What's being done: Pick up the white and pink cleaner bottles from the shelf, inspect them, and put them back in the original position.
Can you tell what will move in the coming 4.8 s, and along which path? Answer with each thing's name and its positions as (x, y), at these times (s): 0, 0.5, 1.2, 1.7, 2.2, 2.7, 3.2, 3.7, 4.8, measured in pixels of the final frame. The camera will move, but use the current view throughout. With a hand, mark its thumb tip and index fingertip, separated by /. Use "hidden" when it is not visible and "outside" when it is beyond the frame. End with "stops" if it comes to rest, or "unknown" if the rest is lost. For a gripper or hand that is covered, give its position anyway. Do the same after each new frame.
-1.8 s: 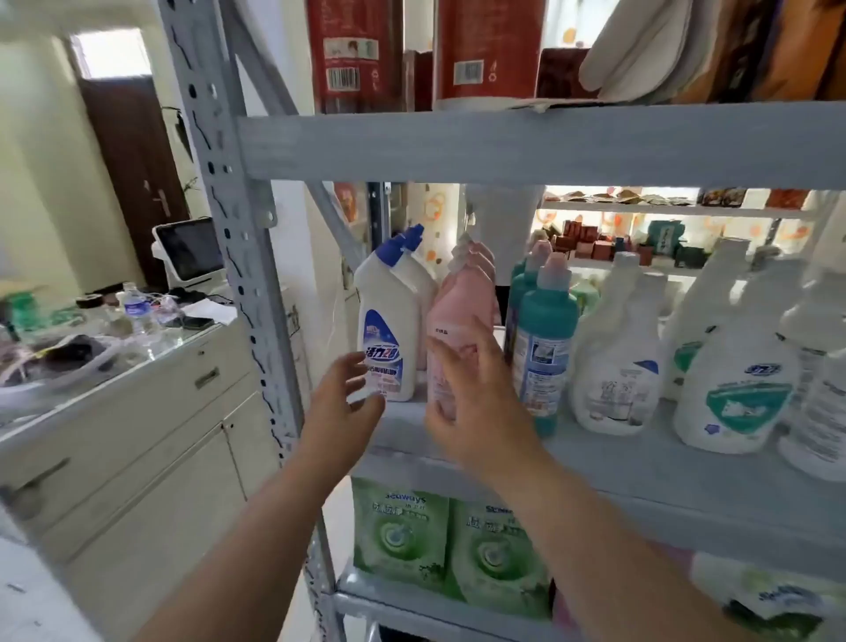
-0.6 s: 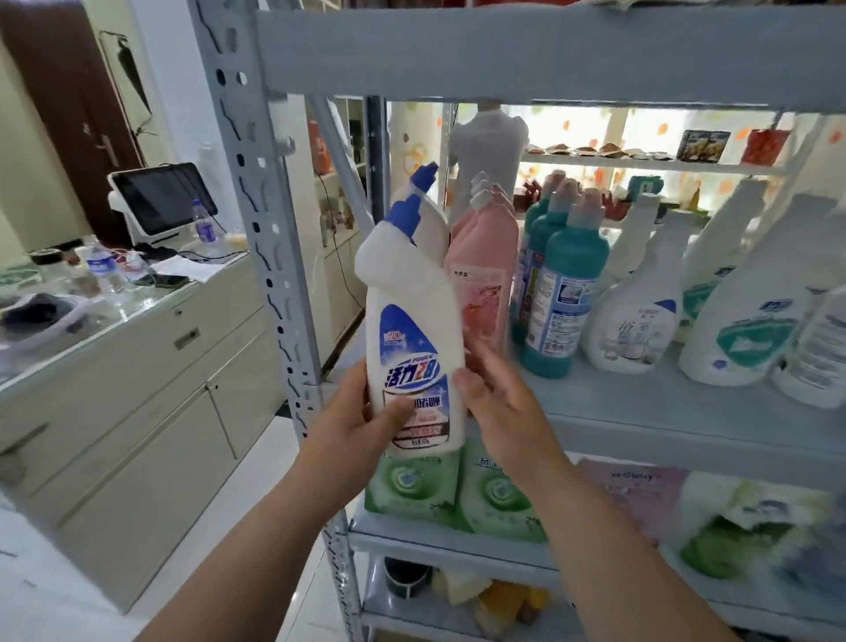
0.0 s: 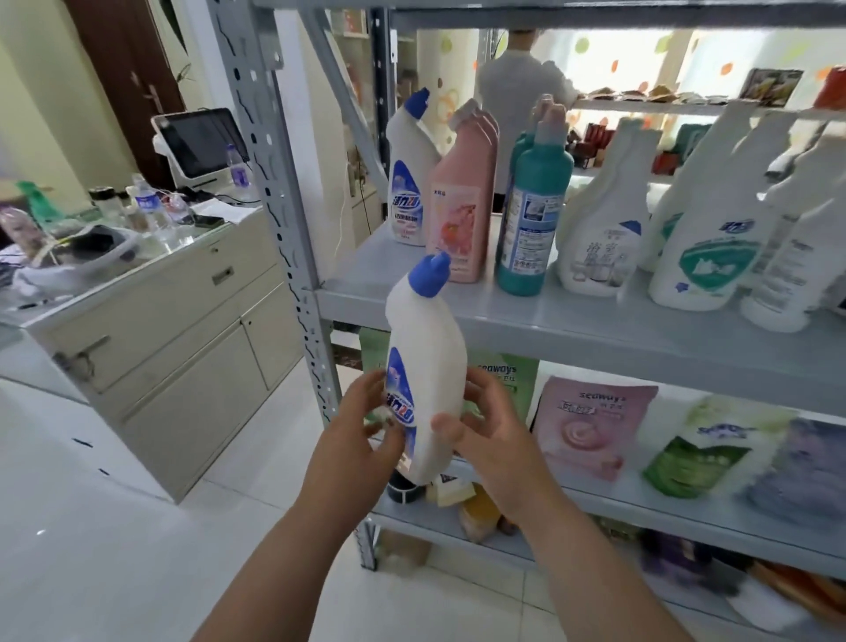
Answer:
white cleaner bottle with blue cap: (426, 375) (367, 408) (354, 444) (369, 424) (364, 438) (361, 461) (404, 375) (470, 231) (468, 222)
white cleaner bottle with blue cap: (411, 176) (411, 176) (411, 176) (411, 176) (411, 176) (411, 176) (411, 176) (411, 176) (376, 195)
left hand: (408, 421)/(392, 368) (358, 448)/(354, 399) (352, 454)/(365, 461) (370, 474)/(365, 434) (359, 469)/(352, 423) (348, 442)/(372, 439) (382, 365)/(394, 371) (377, 228)/(383, 221) (377, 216)/(365, 203)
right hand: (431, 415)/(454, 368) (386, 421)/(416, 379) (351, 409)/(375, 400) (353, 434)/(407, 378) (418, 334)/(413, 362) (428, 329)/(435, 358) (413, 358)/(435, 313) (468, 236)/(511, 175) (461, 234)/(504, 173)

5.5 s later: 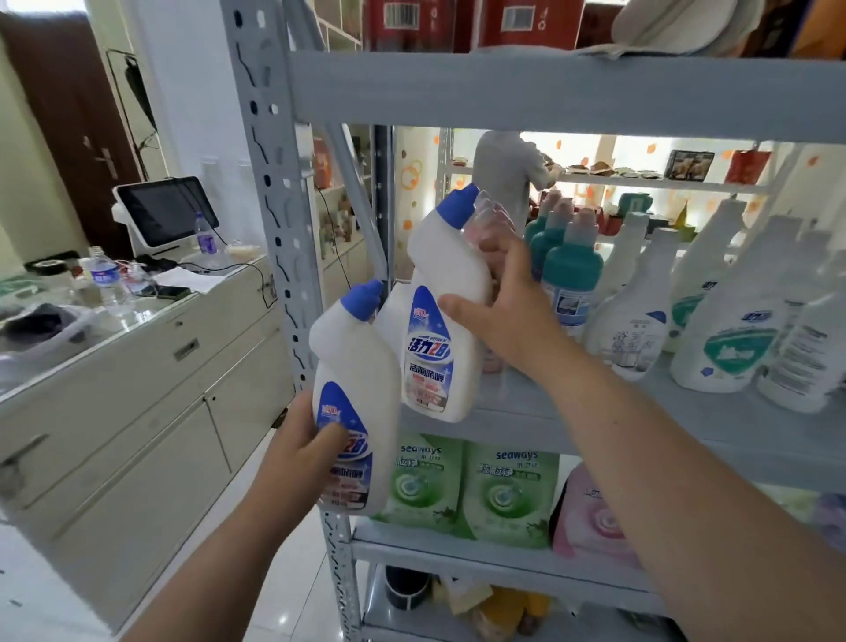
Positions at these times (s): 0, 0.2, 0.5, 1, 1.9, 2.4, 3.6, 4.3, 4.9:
white cleaner bottle with blue cap: (446, 314) (415, 315) (398, 316) (393, 266) (426, 259) stops
white cleaner bottle with blue cap: (354, 408) (346, 425) (336, 433) (348, 420) (370, 374) (370, 378) (379, 456) (567, 618) outside
left hand: (343, 428)/(353, 409) (333, 445)/(343, 420) (322, 453)/(339, 422) (340, 435)/(350, 415) (364, 388)/(369, 370) (363, 390)/(363, 376) (373, 459)/(381, 447) outside/(536, 606) outside
right hand: (439, 296)/(480, 242) (408, 295)/(440, 207) (371, 302)/(383, 188) (384, 250)/(374, 176) (429, 242)/(411, 193) (421, 240)/(400, 195) (388, 465)/(414, 429) outside/(542, 590) outside

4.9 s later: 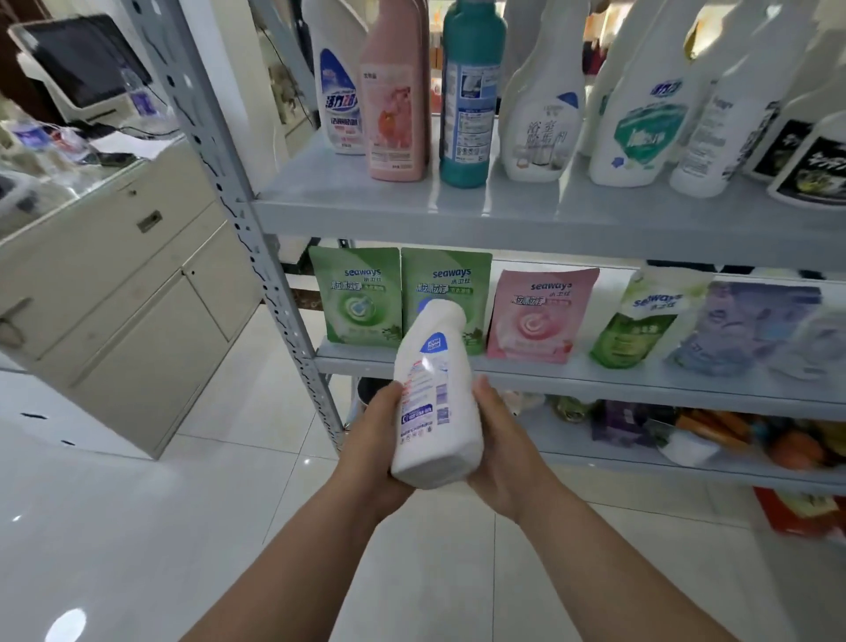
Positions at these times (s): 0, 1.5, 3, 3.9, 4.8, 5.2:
white cleaner bottle with blue cap: (340, 77) (340, 77) (340, 77) (360, 61) (339, 34) (340, 48)
white cleaner bottle with blue cap: (435, 397) (368, 392) (304, 113) (316, 91) (309, 81) (308, 83)
left hand: (407, 389)/(429, 392) (367, 419)/(358, 388) (287, 117)/(287, 115) (344, 154)/(281, 93) (330, 147)/(269, 83) (352, 186)/(361, 179)
right hand: (466, 375)/(428, 383) (424, 288)/(432, 330) (386, 106)/(375, 68) outside outside outside

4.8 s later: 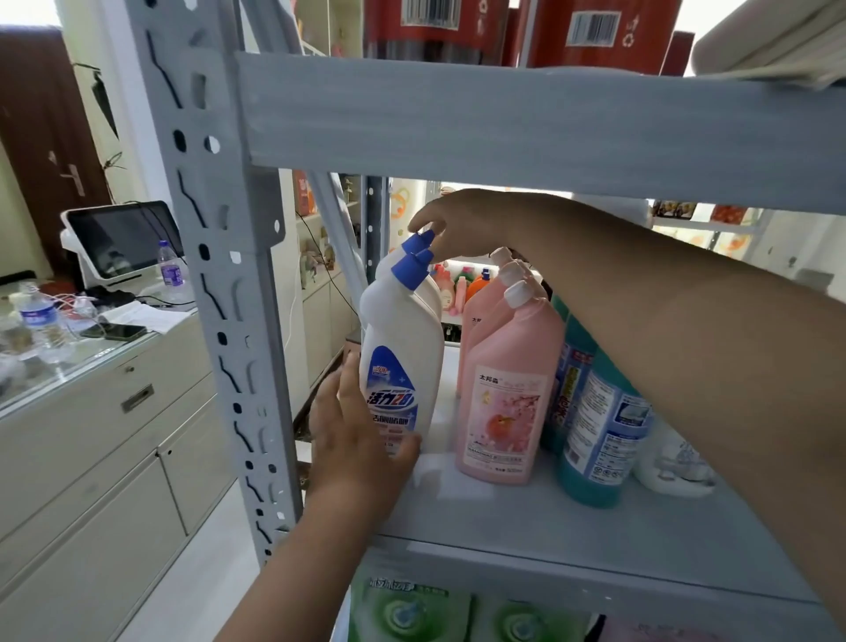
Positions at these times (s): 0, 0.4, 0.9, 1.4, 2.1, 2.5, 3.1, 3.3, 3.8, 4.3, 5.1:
pink cleaner bottle: (509, 388) (509, 388) (514, 399) (585, 565) outside outside outside outside outside outside outside
left hand: (414, 432)/(350, 357) (458, 519)/(451, 476) (454, 511)/(440, 459) outside/(552, 629) outside outside outside outside outside outside outside
right hand: (426, 252)/(412, 231) (501, 254)/(503, 241) (508, 367)/(546, 293) (629, 513)/(662, 442) outside outside outside outside outside outside outside

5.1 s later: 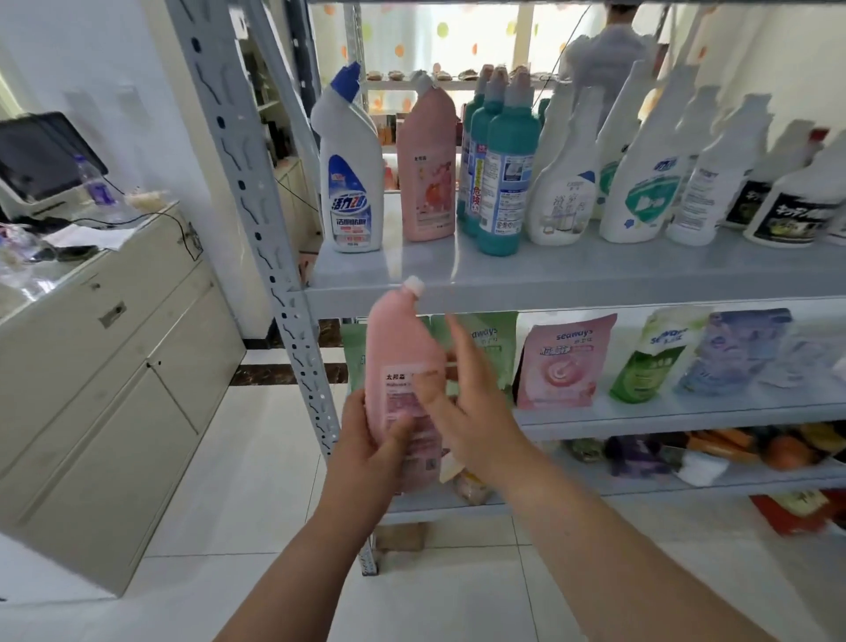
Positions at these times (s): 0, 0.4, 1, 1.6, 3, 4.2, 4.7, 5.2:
pink cleaner bottle: (403, 384) (523, 316) (546, 156) (506, 177) (368, 155) (367, 184) stops
pink cleaner bottle: (427, 163) (427, 163) (427, 163) (430, 161) (354, 267) (616, 428) (672, 446) (548, 517)
left hand: (410, 409)/(394, 390) (503, 388)/(491, 341) (439, 220)/(454, 201) (435, 216)/(404, 197) (355, 317)/(353, 289) (595, 453)/(613, 461) (677, 525)/(637, 459) (501, 532)/(537, 540)
right hand: (412, 372)/(435, 316) (504, 320)/(503, 297) (515, 196)/(543, 157) (478, 221)/(514, 182) (370, 227)/(378, 193) (632, 395)/(585, 418) (660, 521)/(645, 425) (581, 500)/(527, 488)

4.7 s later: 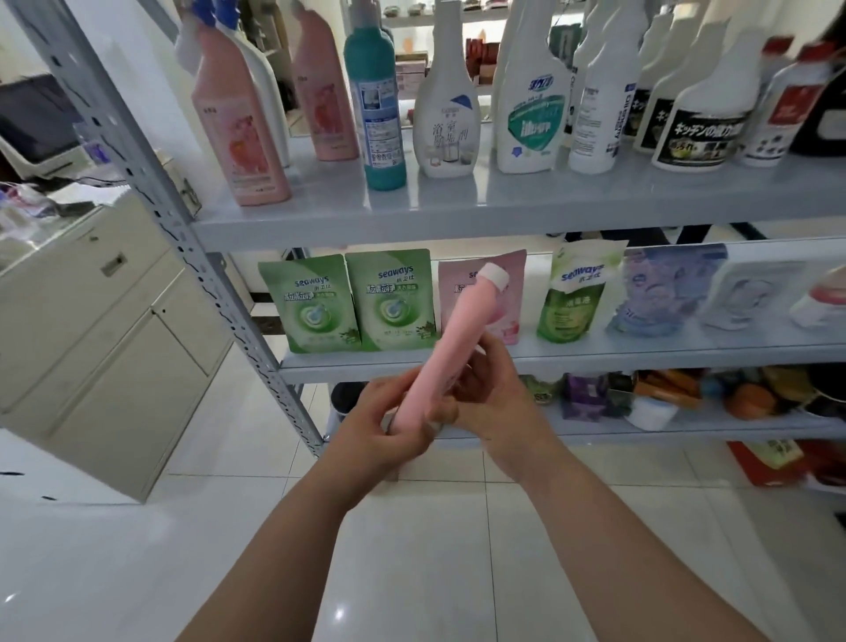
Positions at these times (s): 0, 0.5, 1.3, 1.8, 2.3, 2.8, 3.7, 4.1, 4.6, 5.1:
pink cleaner bottle: (447, 355) (283, 427) (177, 434) (257, 352) (209, 338) (202, 375) (383, 95) (357, 71) (354, 73) (384, 85)
pink cleaner bottle: (324, 86) (324, 86) (324, 86) (324, 86) (324, 86) (324, 86) (324, 86) (322, 89) (332, 98) (329, 114)
left hand: (435, 421)/(432, 370) (296, 425)/(331, 434) (249, 469)/(245, 430) (292, 392)/(308, 368) (264, 407)/(267, 377) (244, 406)/(246, 364) (344, 165)/(348, 142) (346, 125)/(303, 113) (350, 131)/(320, 135) (343, 158)/(312, 149)
right hand: (428, 419)/(447, 340) (347, 396)/(337, 393) (296, 282)/(296, 314) (309, 220)/(320, 239) (260, 346)/(293, 320) (288, 354)/(307, 349) (384, 128)/(404, 111) (376, 117)/(389, 96) (379, 114)/(391, 95) (399, 122)/(411, 109)

